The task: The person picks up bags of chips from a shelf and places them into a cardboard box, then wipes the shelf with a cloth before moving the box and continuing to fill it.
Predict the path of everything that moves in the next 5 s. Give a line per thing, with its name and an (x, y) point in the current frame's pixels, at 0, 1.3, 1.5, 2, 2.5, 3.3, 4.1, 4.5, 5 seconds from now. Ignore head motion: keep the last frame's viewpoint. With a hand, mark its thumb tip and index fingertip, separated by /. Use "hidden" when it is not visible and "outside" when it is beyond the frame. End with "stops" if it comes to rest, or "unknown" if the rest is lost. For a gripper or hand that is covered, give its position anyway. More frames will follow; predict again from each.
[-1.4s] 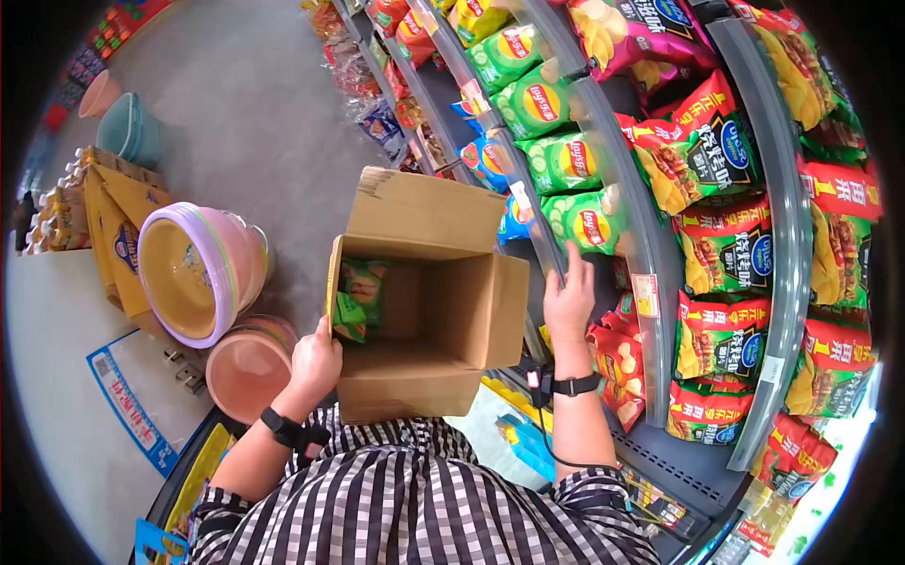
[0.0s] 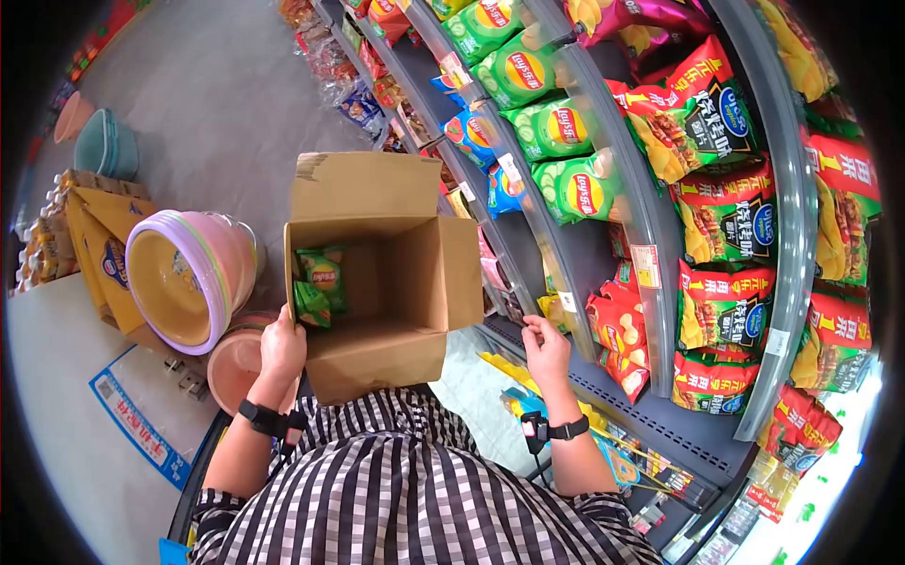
open cardboard box: (371, 280) (382, 294) (384, 290) (399, 290) (386, 289) (406, 285) (411, 290) (394, 293) (392, 292)
red chip bag: (619, 243) (613, 244) (610, 242) (608, 249) (606, 266) (608, 257) (438, 283) (383, 307) (383, 307)
red chip bag: hidden hidden hidden hidden hidden hidden (623, 264) (627, 247) (602, 250)
left hand: (295, 327)/(293, 308) (308, 339)/(300, 317) (310, 333)/(301, 310) (321, 330)/(311, 307) (310, 329)/(301, 308) (324, 322)/(316, 303) (329, 326)/(320, 305) (317, 335)/(307, 312) (316, 334)/(307, 312)
right hand: (525, 329)/(528, 318) (614, 240)/(618, 242) (626, 236)/(626, 243) (608, 256)/(620, 262) (601, 273)/(613, 272) (608, 260)/(633, 263) (492, 308)/(522, 288) (613, 240)/(638, 253) (631, 262)/(623, 264)

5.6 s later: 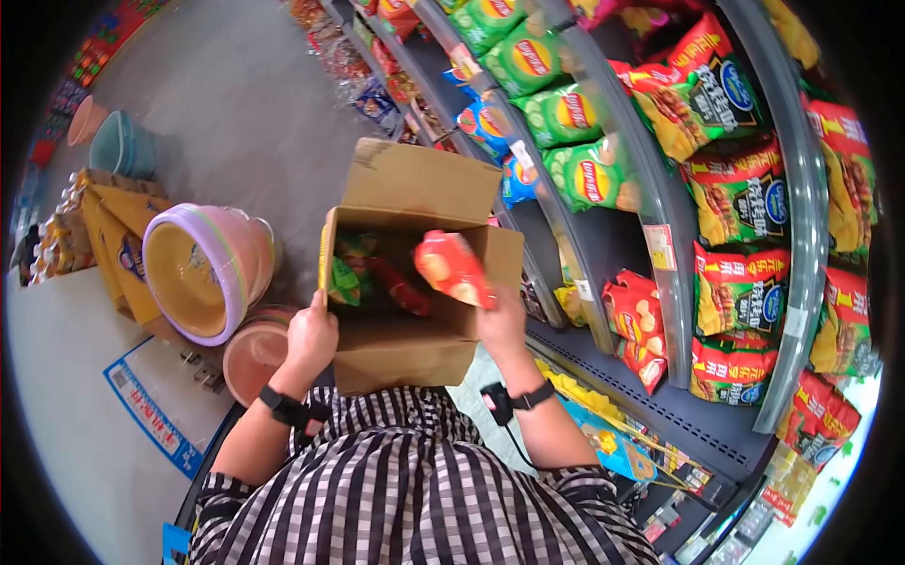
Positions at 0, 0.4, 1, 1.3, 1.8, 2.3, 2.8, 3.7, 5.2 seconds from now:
open cardboard box: (410, 277) (384, 278) (401, 276) (422, 274) (437, 276) (432, 277) (430, 283) (466, 309) (522, 334)
red chip bag: (635, 311) (635, 311) (638, 312) (639, 317) (544, 343) (412, 320) stops
red chip bag: (646, 364) (646, 364) (646, 364) (646, 364) (646, 364) (619, 334) (579, 318) hidden hidden
left hand: (330, 315)/(321, 292) (309, 320)/(305, 301) (324, 315)/(317, 296) (341, 315)/(334, 292) (351, 317)/(342, 295) (349, 316)/(339, 291) (346, 317)/(337, 291) (359, 356)/(354, 316) (413, 385)/(418, 346)
right hand: (484, 293)/(486, 279) (518, 313)/(519, 306) (638, 336)/(650, 336) (626, 328)/(633, 325) (522, 336)/(528, 325) (594, 347)/(635, 330) (596, 365)/(601, 332) (358, 285)/(359, 269) (414, 290)/(414, 281)

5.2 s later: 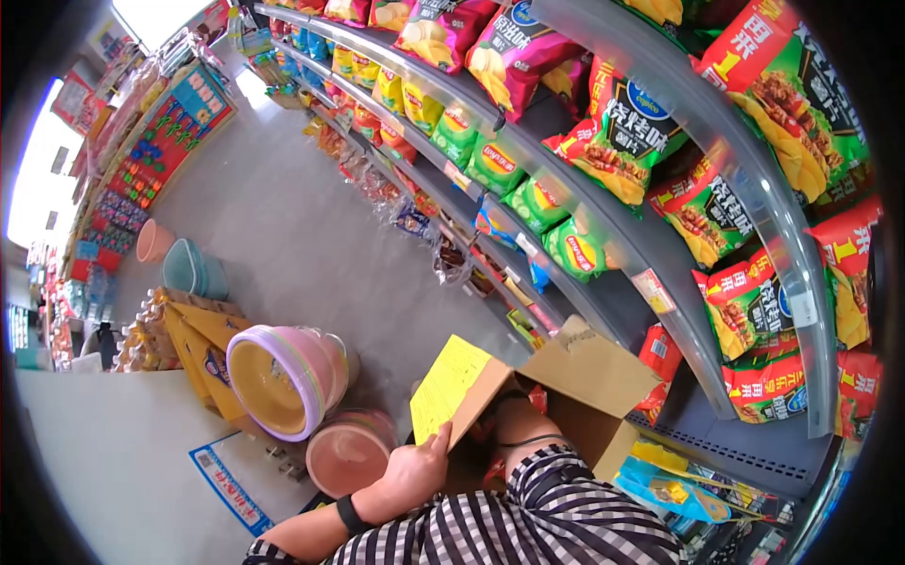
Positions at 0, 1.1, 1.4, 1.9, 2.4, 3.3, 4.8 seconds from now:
open cardboard box: (534, 405) (474, 317) (473, 320) (483, 336) (494, 342) (459, 367) (480, 380)
pair of green chip bags: hidden (456, 423) (389, 445) (455, 404) (425, 394) stops
red chip bag: (658, 367) (658, 367) (658, 367) (658, 367) (658, 367) (504, 382) (439, 359)
left hand: (442, 456)/(443, 425) (392, 365)/(391, 356) (388, 352)/(386, 336) (394, 396)/(394, 380) (400, 393)/(406, 372) (396, 407)/(390, 383) (405, 418)/(401, 392)
right hand: (467, 382)/(466, 375) (474, 424)/(474, 418) (393, 466)/(392, 459) (456, 397)/(459, 388) (484, 371)/(493, 340) (521, 398)/(535, 363) (454, 367)/(452, 353)

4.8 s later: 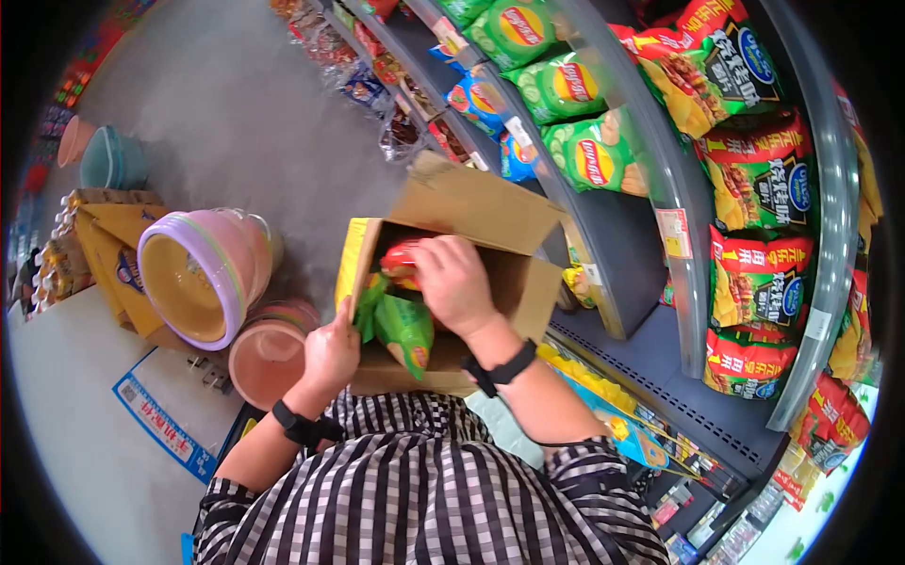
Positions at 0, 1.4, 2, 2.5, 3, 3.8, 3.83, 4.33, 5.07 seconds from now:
open cardboard box: (445, 287) (427, 278) (427, 278) (413, 286) (406, 274) (348, 266) (343, 263) (306, 198) (289, 206)
red chip bag: (410, 261) (289, 212) stops
red chip bag: hidden (573, 295) (450, 279) stops
red chip bag: hidden (667, 284) (667, 284) (666, 283) (578, 302) (335, 201) stops
left hand: (349, 332)/(345, 298) (347, 326)/(340, 296) (342, 323)/(337, 293) (333, 331)/(327, 303) (333, 324)/(324, 300) (301, 336)/(297, 324) (298, 335)/(295, 326) (280, 257)/(282, 254) (270, 294)/(278, 293)
right hand: (423, 272)/(423, 253) (574, 315)/(576, 297) (675, 297)/(678, 299) (681, 281)/(673, 288) (607, 330)/(603, 315) (481, 330)/(485, 316) (484, 331)/(488, 318) (501, 343)/(507, 336) (450, 293)/(455, 286)

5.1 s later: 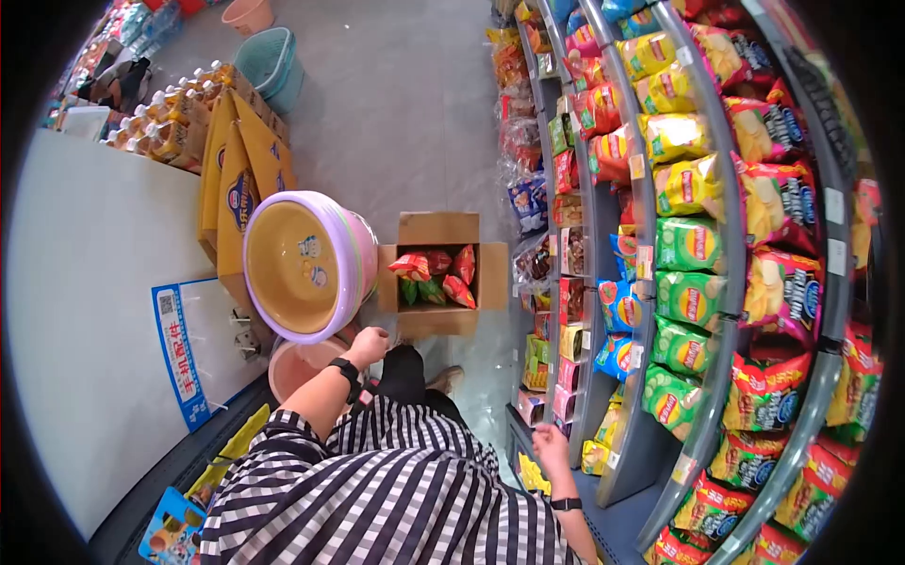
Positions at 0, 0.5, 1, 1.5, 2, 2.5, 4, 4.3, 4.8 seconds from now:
gray checked cloth: hidden hidden (822, 85) (787, 66) (344, 359) (566, 418) (647, 450) (640, 477) (646, 447)
left hand: (387, 345)/(390, 346) (333, 315)/(340, 312) (322, 365)/(325, 363) (353, 307)/(373, 288) (317, 316)/(348, 327) (588, 427)/(588, 419) (404, 450)/(403, 450) (392, 449)/(392, 450) (404, 448)/(403, 449)
right hand: (534, 435)/(537, 431) (629, 292)/(635, 272) unknown

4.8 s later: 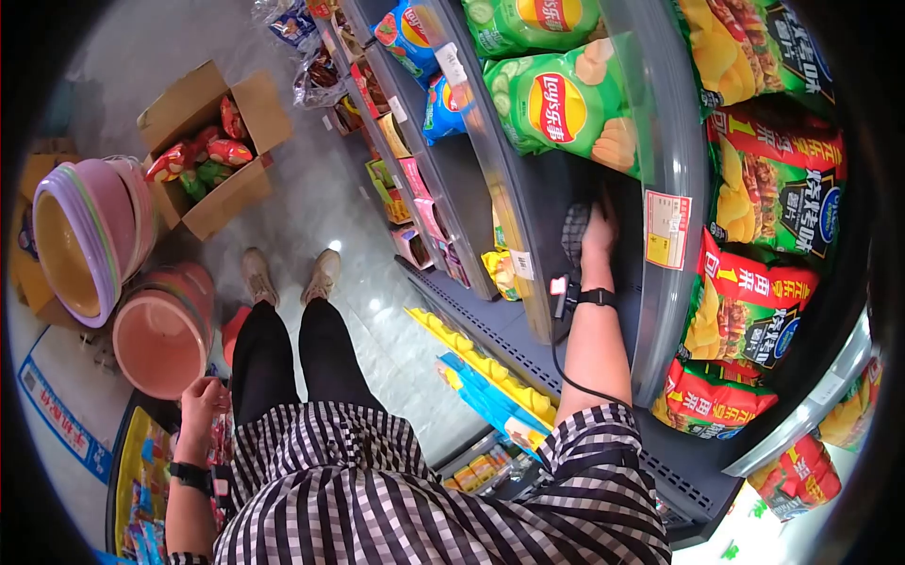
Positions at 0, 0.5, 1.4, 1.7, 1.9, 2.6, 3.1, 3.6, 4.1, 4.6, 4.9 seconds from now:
gray checked cloth: (578, 233) (549, 256) (570, 237) (578, 226) (585, 228) (604, 234) (617, 280) (604, 319) (411, 375) (397, 342) (369, 292)
left hand: (214, 381)/(220, 383) (200, 387)/(207, 387) (201, 389)/(207, 392) (264, 409)/(246, 386) (283, 416)/(254, 369) (279, 412)/(249, 360) (277, 409)/(247, 356) (253, 395)/(231, 356) (178, 371)/(183, 367) (179, 422)/(181, 418) (232, 473)/(238, 472)
right hand: (595, 202)/(603, 186) (559, 218)/(589, 219) (587, 212)/(605, 200) (600, 194)/(616, 181) (624, 182)/(641, 169) (616, 188)/(625, 189) (605, 272)/(615, 273) (594, 333)/(601, 331) (431, 367)/(437, 355) (400, 338)/(401, 325) (370, 304)/(364, 288)

